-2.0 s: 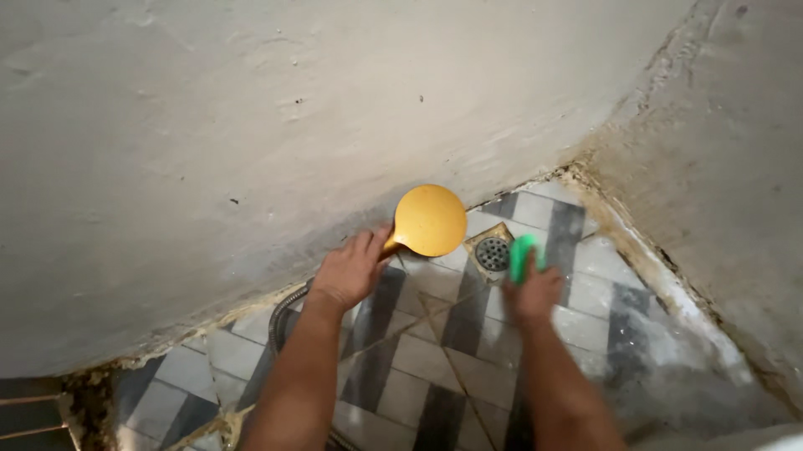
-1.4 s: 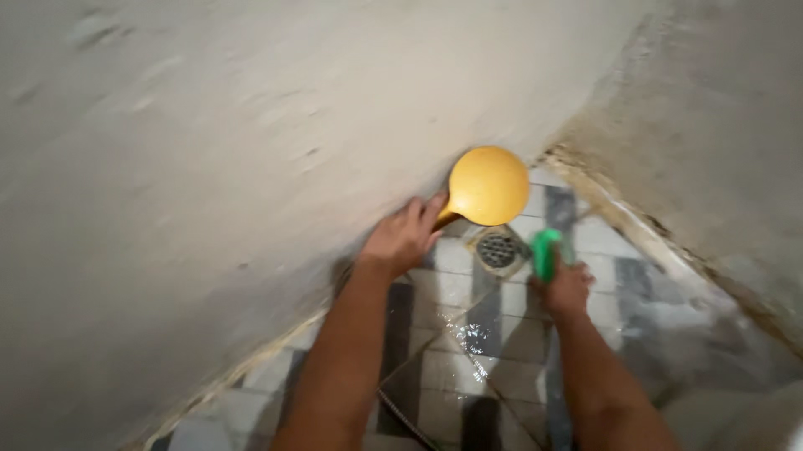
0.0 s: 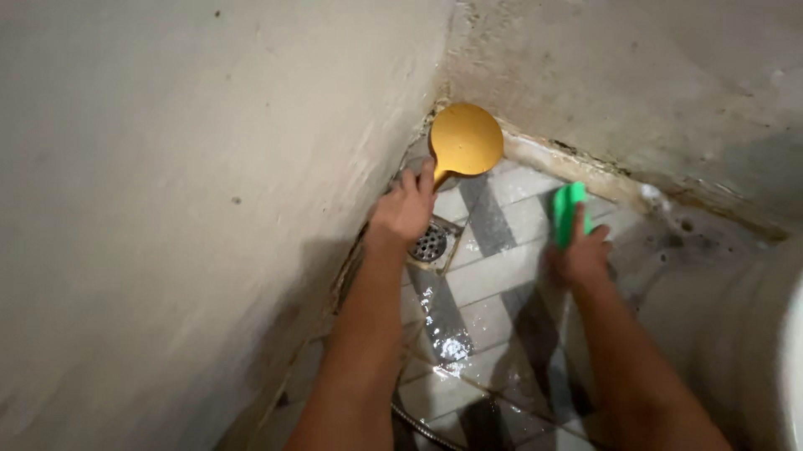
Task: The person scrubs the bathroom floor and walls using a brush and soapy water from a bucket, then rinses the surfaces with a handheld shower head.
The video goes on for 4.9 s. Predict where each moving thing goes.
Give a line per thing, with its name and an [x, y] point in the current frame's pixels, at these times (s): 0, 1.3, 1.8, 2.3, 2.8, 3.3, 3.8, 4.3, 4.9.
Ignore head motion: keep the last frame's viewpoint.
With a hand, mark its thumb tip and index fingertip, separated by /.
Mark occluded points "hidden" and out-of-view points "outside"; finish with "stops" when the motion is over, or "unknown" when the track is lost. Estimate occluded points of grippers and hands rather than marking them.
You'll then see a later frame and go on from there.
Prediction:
gold handheld shower head: [464, 142] [447, 133] [452, 129] [446, 115] [442, 106] [457, 115] [467, 114] [457, 130] [435, 127]
green scrub brush: [570, 213] [577, 219] [568, 213] [560, 202] [512, 187] [503, 223] [512, 255] [447, 264] [435, 234]
left hand: [434, 200]/[424, 163] [429, 189]/[411, 151] [435, 180]/[418, 145] [430, 170]/[413, 138] [431, 163]/[411, 131] [440, 170]/[421, 136] [446, 171]/[427, 135] [438, 181]/[418, 141] [417, 184]/[398, 145]
right hand: [555, 249]/[591, 206] [553, 253]/[587, 211] [545, 246]/[579, 205] [545, 239]/[573, 194] [511, 229]/[530, 190] [509, 261]/[522, 217] [503, 292]/[526, 248] [469, 291]/[480, 246] [433, 276]/[436, 225]

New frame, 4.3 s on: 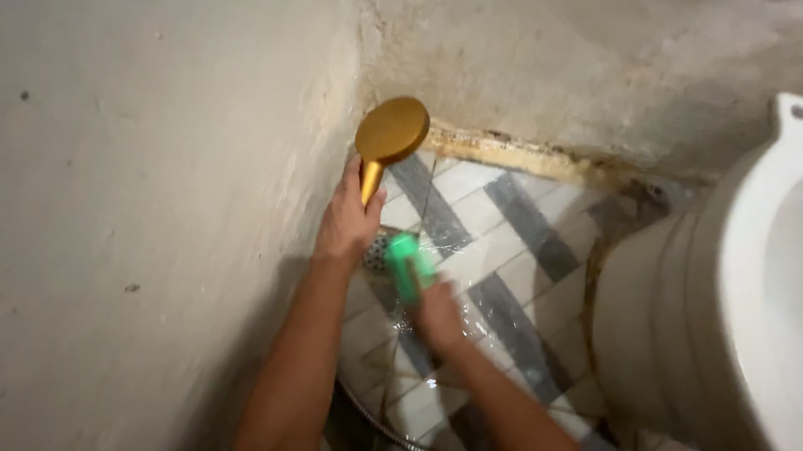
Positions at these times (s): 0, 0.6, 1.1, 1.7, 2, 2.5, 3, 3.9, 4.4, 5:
gold handheld shower head: [390, 133] [366, 134] [371, 131] [418, 142] [419, 144] [446, 146] [391, 128] [377, 128] stops
green scrub brush: [409, 267] [391, 240] [462, 285] [565, 254] [501, 262] [511, 186] [466, 173] [444, 180] [498, 188] [515, 202]
left hand: [381, 188]/[353, 151] [360, 196]/[332, 159] [363, 193]/[334, 155] [401, 199]/[381, 157] [404, 199]/[383, 161] [427, 195]/[404, 160] [384, 181]/[356, 150] [374, 183]/[347, 154] stops
right hand: [437, 289]/[439, 243] [398, 282]/[390, 231] [473, 308]/[483, 258] [529, 289]/[561, 248] [504, 299]/[523, 254] [501, 213]/[519, 188] [469, 208]/[481, 163] [441, 214]/[454, 171] [478, 218]/[497, 173] [486, 237]/[517, 192]

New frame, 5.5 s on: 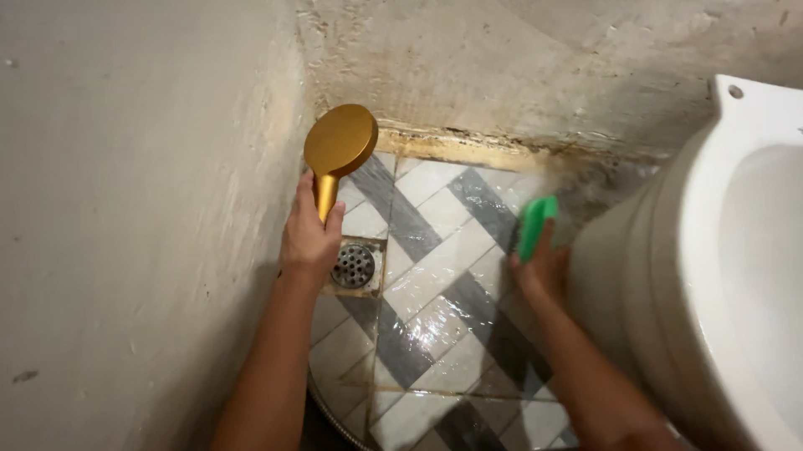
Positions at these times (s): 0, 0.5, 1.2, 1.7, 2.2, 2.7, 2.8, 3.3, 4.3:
gold handheld shower head: [339, 143] [371, 150] [450, 194] [453, 191] [466, 185] [447, 180] [447, 182] [441, 176] [421, 182]
green scrub brush: [536, 227] [546, 257] [494, 265] [512, 242] [547, 221] [536, 231] [495, 235] [508, 254] [495, 281]
left hand: [337, 204]/[306, 169] [363, 208]/[335, 169] [427, 244]/[411, 205] [436, 236]/[414, 200] [455, 230]/[432, 198] [438, 228]/[414, 196] [438, 229]/[415, 196] [429, 226]/[406, 186] [407, 233]/[385, 196]
right hand: [476, 262]/[500, 211] [494, 292]/[518, 248] [490, 297]/[510, 253] [491, 275]/[512, 237] [526, 232]/[549, 214] [506, 265]/[537, 224] [487, 270]/[510, 226] [498, 290]/[524, 245] [477, 324]/[495, 274]

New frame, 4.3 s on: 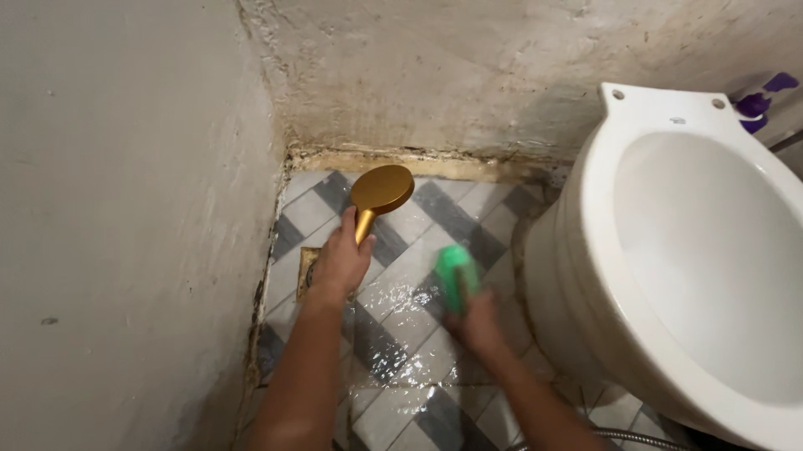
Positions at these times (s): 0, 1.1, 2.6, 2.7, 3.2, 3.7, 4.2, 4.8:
gold handheld shower head: [380, 192] [395, 195] [372, 169] [366, 162] [326, 161] [285, 179] [265, 227] [281, 256]
green scrub brush: [458, 277] [403, 306] [407, 286] [416, 275] [377, 272] [358, 250] [320, 261] [353, 193]
left hand: [372, 237]/[350, 206] [382, 238]/[364, 205] [371, 221]/[344, 189] [362, 217]/[336, 187] [328, 217]/[293, 185] [291, 240]/[251, 208] [277, 292]/[231, 267] [291, 326]/[256, 299]
right hand: [446, 319]/[457, 271] [403, 346]/[417, 303] [414, 323]/[409, 275] [420, 314]/[421, 266] [403, 300]/[385, 258] [384, 277]/[370, 230] [338, 275]/[317, 245] [371, 229]/[351, 180]

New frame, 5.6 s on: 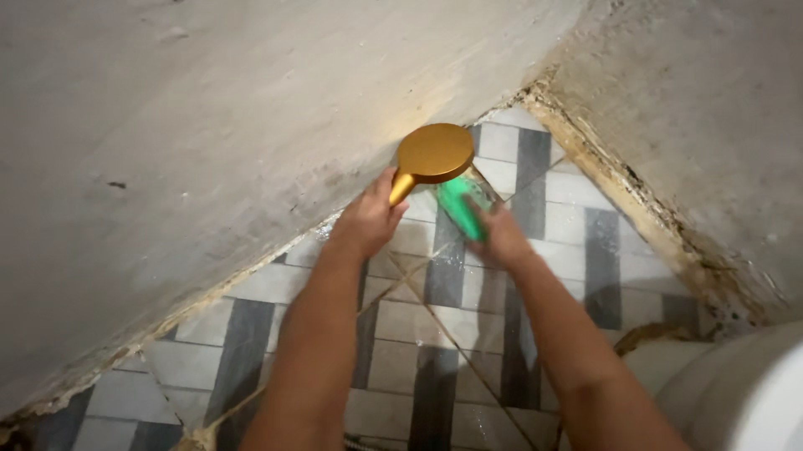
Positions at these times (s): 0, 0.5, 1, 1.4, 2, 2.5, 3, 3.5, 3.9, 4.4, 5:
gold handheld shower head: [433, 155] [469, 133] [488, 119] [477, 125] [441, 141] [400, 172] [402, 177] [387, 188] [384, 190] [406, 198] [397, 193]
green scrub brush: [462, 208] [486, 184] [510, 167] [482, 185] [492, 203] [528, 212] [546, 234] [546, 236] [532, 258] [502, 273] [538, 276]
left hand: [406, 203]/[392, 164] [443, 181]/[426, 147] [457, 167]/[442, 131] [445, 172]/[434, 132] [406, 192]/[394, 147] [361, 220]/[352, 176] [367, 223]/[357, 181] [351, 233]/[343, 193] [353, 235]/[343, 195] [370, 246]/[362, 200] [366, 239]/[355, 198]
right hand: [478, 238]/[485, 188] [482, 221]/[507, 171] [505, 201]/[534, 151] [478, 222]/[494, 171] [483, 242]/[505, 188] [496, 243]/[539, 201] [507, 264]/[552, 219] [508, 264]/[555, 219] [507, 290]/[545, 254] [479, 309]/[518, 266] [508, 306]/[552, 265]

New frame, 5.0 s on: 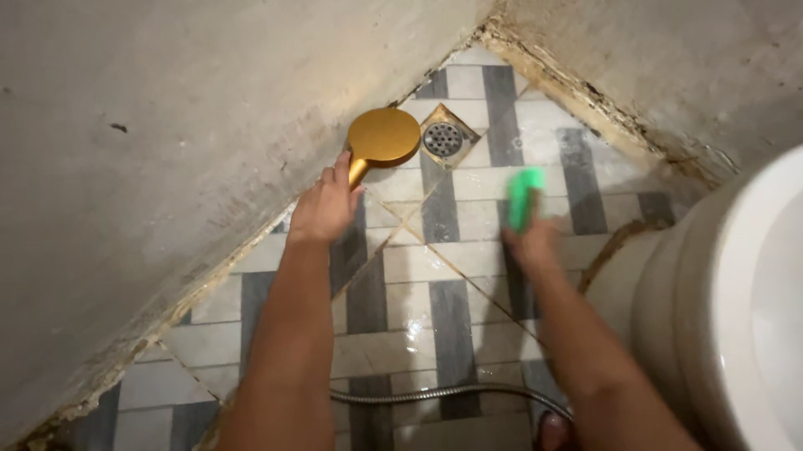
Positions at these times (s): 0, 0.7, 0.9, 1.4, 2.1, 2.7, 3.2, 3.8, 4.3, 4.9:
gold handheld shower head: [381, 139] [365, 146] [357, 153] [352, 151] [354, 148] [375, 147] [383, 141] [490, 192] [475, 193] [463, 194]
green scrub brush: [524, 199] [539, 193] [412, 214] [402, 220] [411, 248] [467, 199] [456, 210] [566, 219] [556, 257] [556, 288]
left hand: [361, 188]/[343, 152] [343, 196]/[325, 160] [334, 204]/[316, 167] [327, 205]/[309, 167] [329, 200]/[310, 163] [348, 197]/[332, 159] [357, 190]/[341, 152] [442, 230]/[437, 190] [432, 235]/[427, 193] [415, 234]/[414, 189]
right hand: [502, 233]/[535, 186] [508, 225]/[544, 181] [412, 256]/[422, 201] [411, 266]/[404, 215] [426, 283]/[429, 231] [465, 241]/[486, 192] [462, 250]/[474, 198] [528, 243]/[567, 201] [517, 282]/[554, 246] [513, 307]/[561, 279]

